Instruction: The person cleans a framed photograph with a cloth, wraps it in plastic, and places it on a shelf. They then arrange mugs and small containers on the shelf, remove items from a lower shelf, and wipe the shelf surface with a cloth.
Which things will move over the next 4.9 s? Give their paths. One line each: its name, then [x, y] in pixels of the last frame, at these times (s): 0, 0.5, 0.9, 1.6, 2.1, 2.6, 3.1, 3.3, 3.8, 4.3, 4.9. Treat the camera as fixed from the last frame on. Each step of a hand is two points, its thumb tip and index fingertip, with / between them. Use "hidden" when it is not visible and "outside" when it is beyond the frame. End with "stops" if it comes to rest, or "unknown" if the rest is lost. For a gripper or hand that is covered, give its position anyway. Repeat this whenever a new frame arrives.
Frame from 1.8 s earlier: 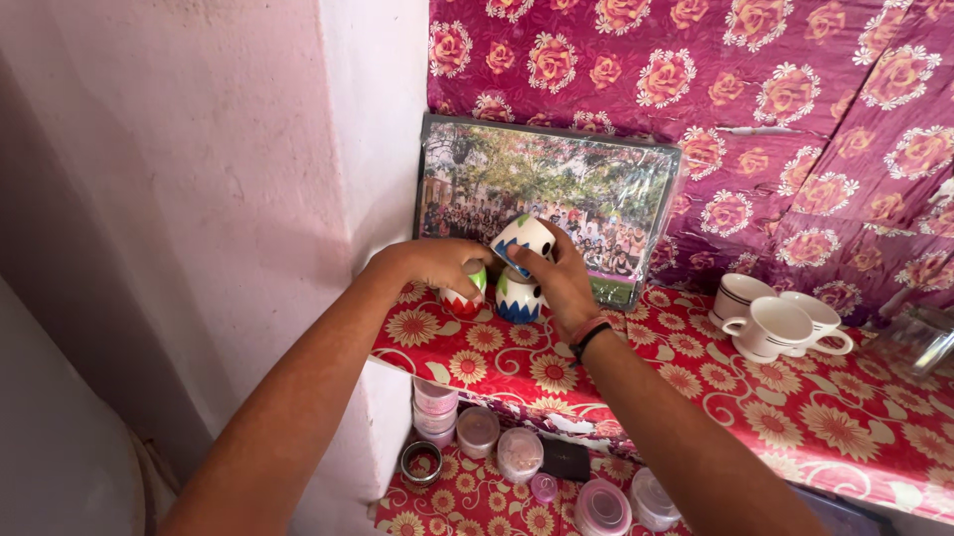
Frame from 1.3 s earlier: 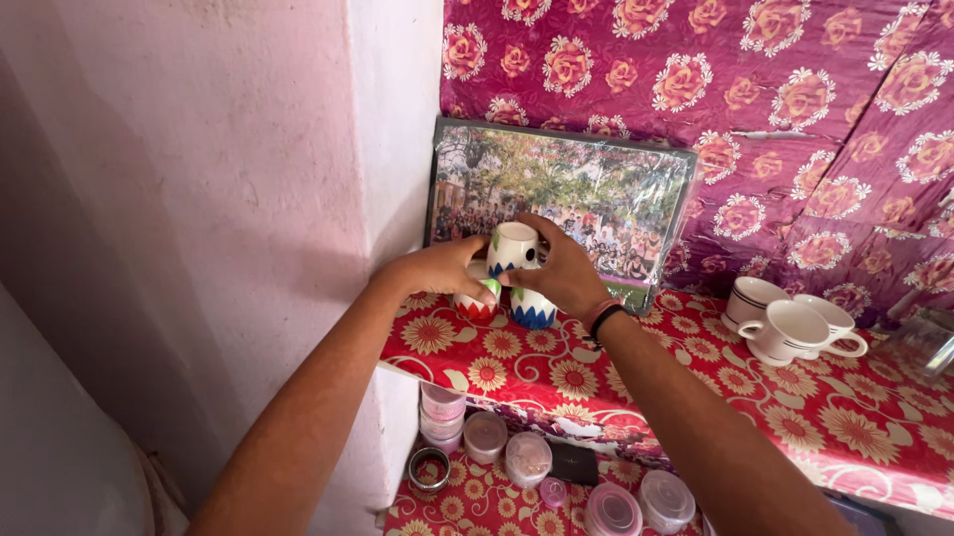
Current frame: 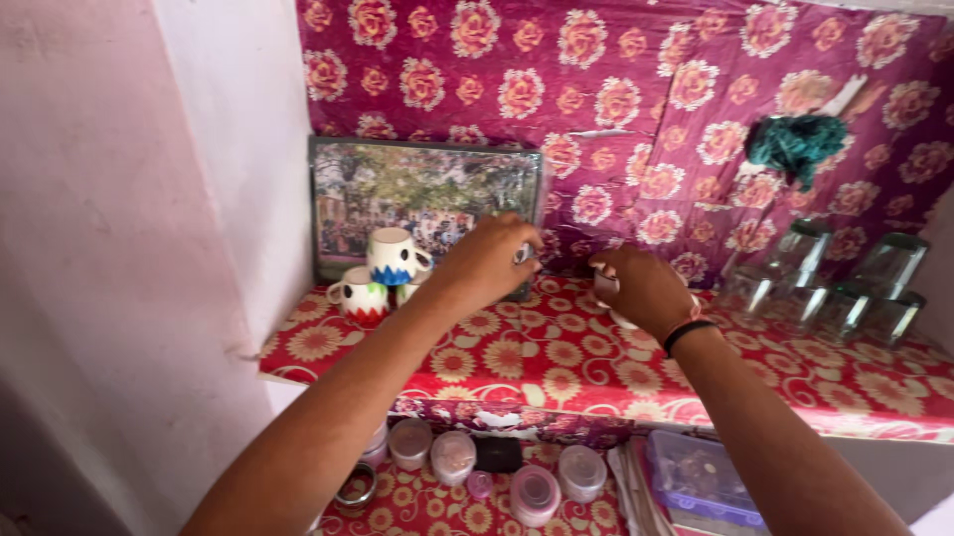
white striped cup: hidden [624, 287] [615, 294] [600, 300] [580, 298] [565, 287] [583, 293] [584, 290] [587, 288] [591, 292] [597, 293]
white striped cup: [667, 288] [667, 288] [667, 288] [642, 293] [633, 291] [639, 296] [640, 296] [637, 293] [651, 295] stops
white striped cup: [681, 324] [681, 324] [681, 324] [681, 324] [681, 324] [681, 324] [681, 324] [681, 324] [722, 341] [658, 323] [652, 308]
left hand: [534, 269]/[533, 249] [608, 285]/[611, 260] [619, 277]/[603, 279] [609, 324]/[595, 298] [602, 284]/[594, 288] [588, 286]/[594, 283] [595, 292]/[589, 259] [591, 286]/[599, 264] [594, 297]/[593, 263] [599, 298]/[596, 257] [607, 301]/[605, 261]
right hand: [594, 291]/[593, 259] [698, 337]/[682, 295] [734, 327]/[725, 282] [642, 320]/[625, 273] [638, 273]/[635, 285] [635, 301]/[622, 265] [648, 310]/[623, 271] [646, 307]/[623, 266] [695, 328]/[682, 294] [664, 329]/[663, 294] [652, 317]/[653, 272]

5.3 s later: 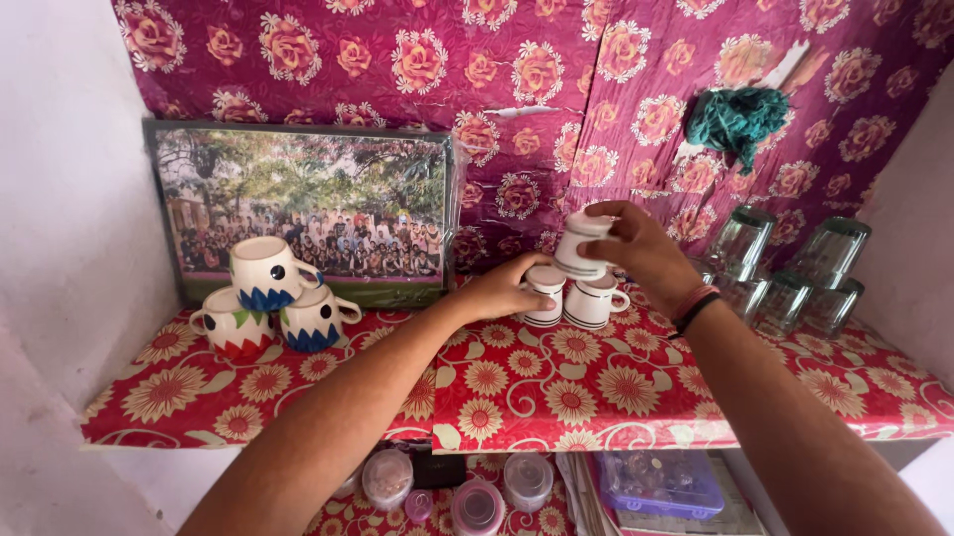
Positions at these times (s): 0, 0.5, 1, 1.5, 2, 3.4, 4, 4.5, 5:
small container with pink lid: [477, 508] [477, 508] [477, 508] [477, 508] [477, 508] [477, 508] [477, 508] [503, 512] [505, 513]
small clear lidded container: [528, 479] [528, 479] [528, 479] [528, 479] [528, 479] [528, 479] [528, 479] [532, 482] [534, 507]
left hand: [554, 308]/[552, 263] [555, 309]/[549, 260] [570, 300]/[552, 256] [560, 295]/[552, 253] [566, 268]/[556, 215] [741, 503]/[794, 485] [508, 524]/[503, 464] outside/[500, 484] outside/[498, 483]
right hand: [582, 252]/[587, 214] [583, 266]/[578, 219] [592, 294]/[615, 238] [583, 258]/[586, 227] [650, 254]/[649, 246] [814, 511]/[810, 497] [564, 515]/[551, 465] [529, 514]/[524, 457] [528, 535]/[532, 478]

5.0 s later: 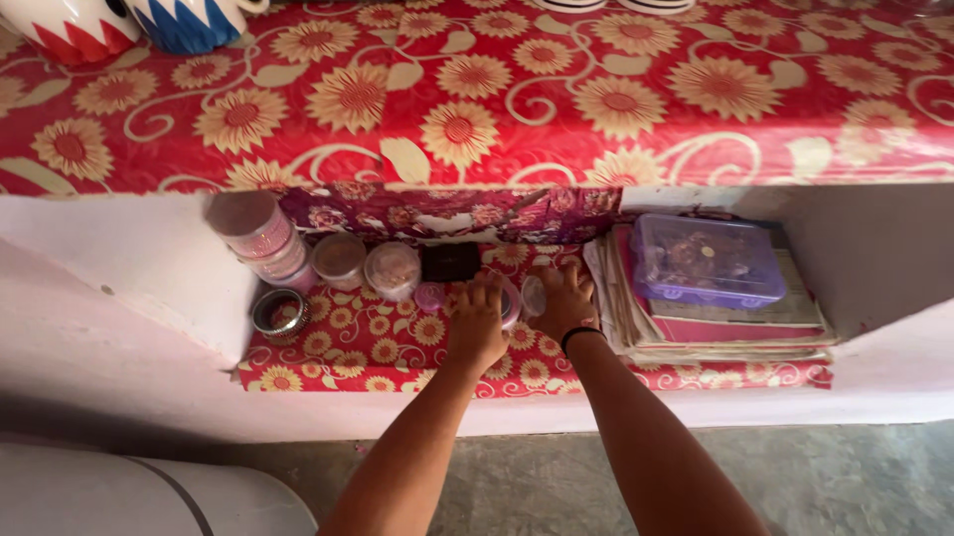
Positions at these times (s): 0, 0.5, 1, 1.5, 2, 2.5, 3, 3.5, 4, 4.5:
small container with pink lid: [504, 302] [587, 400] [701, 492] [655, 486] [639, 492] [652, 503] [652, 503] [652, 503] hidden hidden
small clear lidded container: [535, 298] [642, 405] [764, 501] [692, 501] [661, 507] [683, 520] [683, 520] hidden hidden hidden
left hand: [504, 335]/[497, 274] [568, 434]/[598, 384] [683, 517]/[713, 467] [650, 509]/[654, 464] [633, 510]/[643, 477] [656, 504]/[669, 476] [737, 519]/[755, 477] [589, 450]/[591, 390] [359, 340]/[330, 293] [304, 314]/[286, 301]
right hand: [528, 323]/[536, 271] [639, 438]/[626, 384] [754, 526]/[749, 474] [683, 518]/[687, 481] [650, 526]/[661, 489] [698, 517]/[700, 482] outside/[816, 513] [713, 507]/[710, 435] [470, 349]/[449, 296] [419, 302]/[408, 264]

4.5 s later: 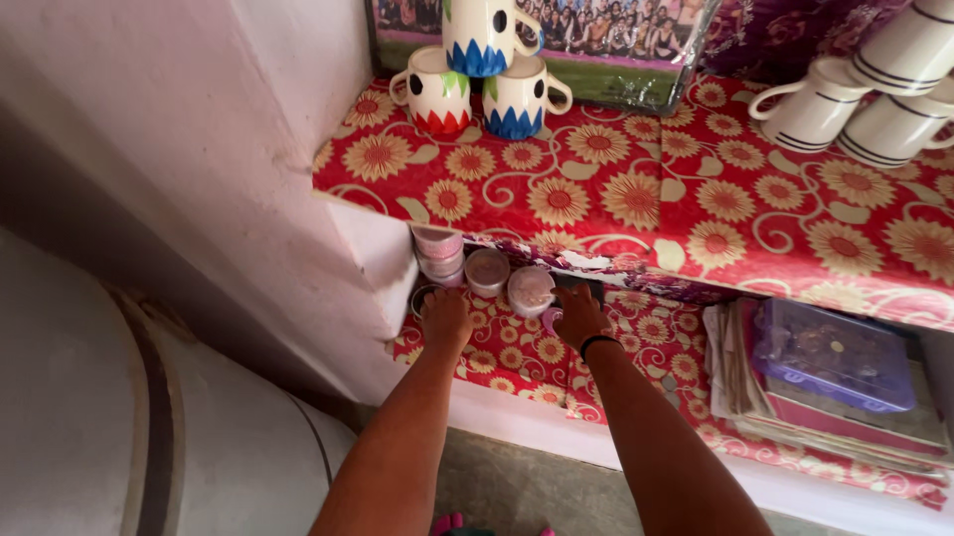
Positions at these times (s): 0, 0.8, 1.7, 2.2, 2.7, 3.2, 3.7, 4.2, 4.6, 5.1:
stack of bangles: [423, 302] [451, 312] [658, 351] [781, 354] [841, 390] [843, 191] [724, 90] [707, 112] [735, 134] [707, 124]
left hand: [465, 313]/[451, 299] [468, 340]/[458, 324] [663, 329]/[660, 329] [787, 338]/[785, 316] [926, 349]/[903, 370] [868, 89]/[887, 136] [749, 39]/[710, 53] [709, 148]/[703, 118] [703, 178]/[694, 137] [668, 154]/[688, 119]
right hand: [559, 324]/[555, 292] [564, 349]/[567, 323] [674, 358]/[668, 313] [811, 368]/[805, 303] [838, 346]/[826, 304] [882, 177]/[866, 137] [794, 83]/[784, 62] [748, 122]/[737, 111] [772, 149]/[764, 126] [779, 155]/[775, 128]

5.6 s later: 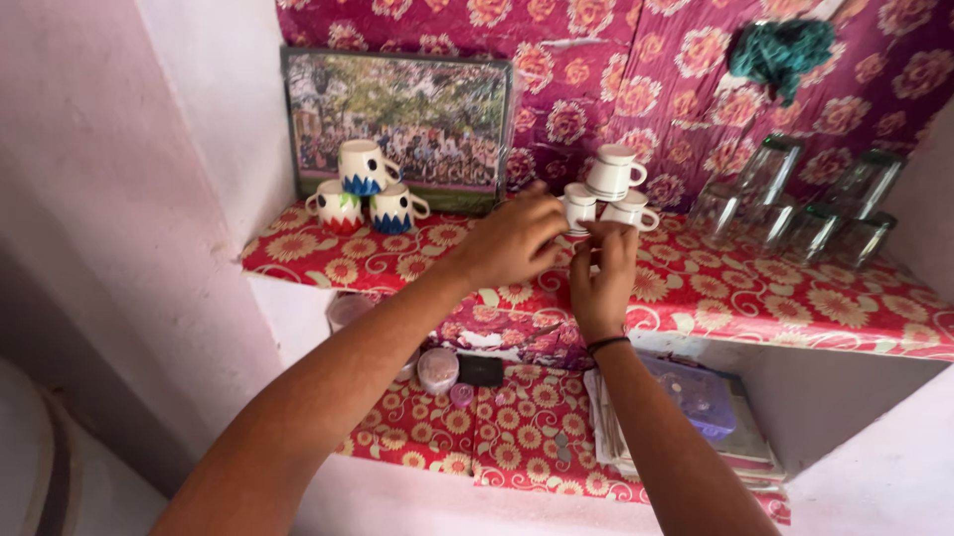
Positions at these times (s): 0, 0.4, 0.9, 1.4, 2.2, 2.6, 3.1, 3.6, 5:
clear container with brown contents: [396, 356] [396, 356] [396, 356] [418, 377] [462, 379] [602, 489] outside outside outside
clear container with pale pink contents: [437, 369] [437, 369] [437, 369] [439, 379] [498, 390] [647, 508] outside outside outside
left hand: [553, 256]/[558, 236] [492, 367]/[499, 351] [417, 386]/[427, 359] [415, 378]/[415, 362] [463, 407]/[463, 354] [592, 523]/[608, 457] outside outside outside
right hand: [582, 251]/[588, 231] [515, 355]/[511, 339] [464, 408]/[459, 369] [437, 407]/[452, 361] [497, 420]/[507, 365] outside/[662, 478] outside outside outside

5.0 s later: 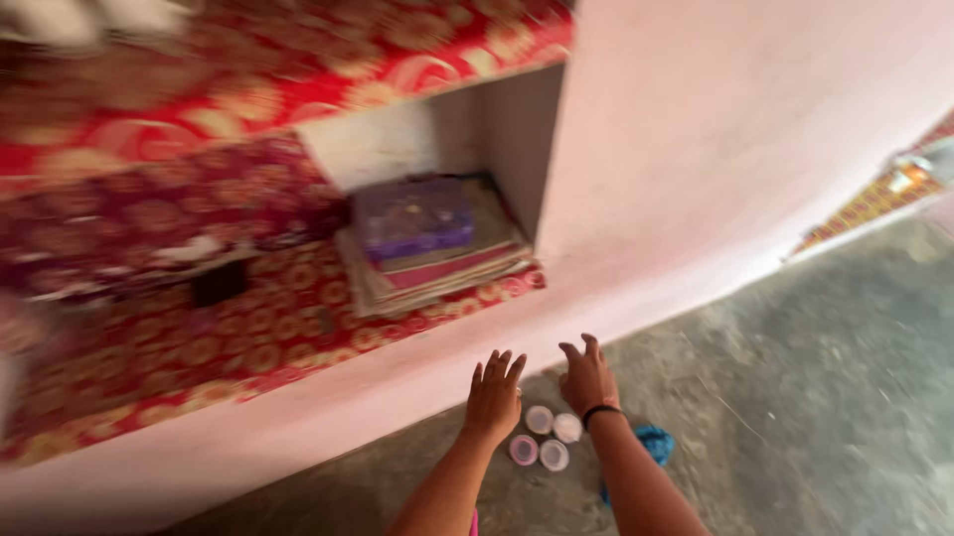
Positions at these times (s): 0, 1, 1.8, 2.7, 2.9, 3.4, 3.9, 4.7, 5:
stack of pink containers: [15, 322] [15, 322] [20, 309] [133, 284] [189, 275] [371, 306] [622, 405] [590, 460] [577, 465]
small purple lidded container: outside outside [53, 324] [71, 321] [51, 313] [281, 320] [516, 396] [510, 430] [508, 435]
left hand: [513, 393]/[519, 356] [21, 331]/outside [50, 327]/[18, 297] [88, 322]/[48, 298] [85, 328]/[21, 292] [285, 354]/[271, 292] [512, 426]/[516, 378] [515, 445]/[506, 415] [515, 450]/[504, 421]
right hand: [564, 384]/[559, 351] [112, 291]/[85, 250] [46, 310]/[82, 294] [169, 329]/[196, 260] [217, 319]/[252, 257] [377, 344]/[418, 281] [600, 437]/[646, 390] [574, 474]/[599, 460] [564, 479]/[588, 465]

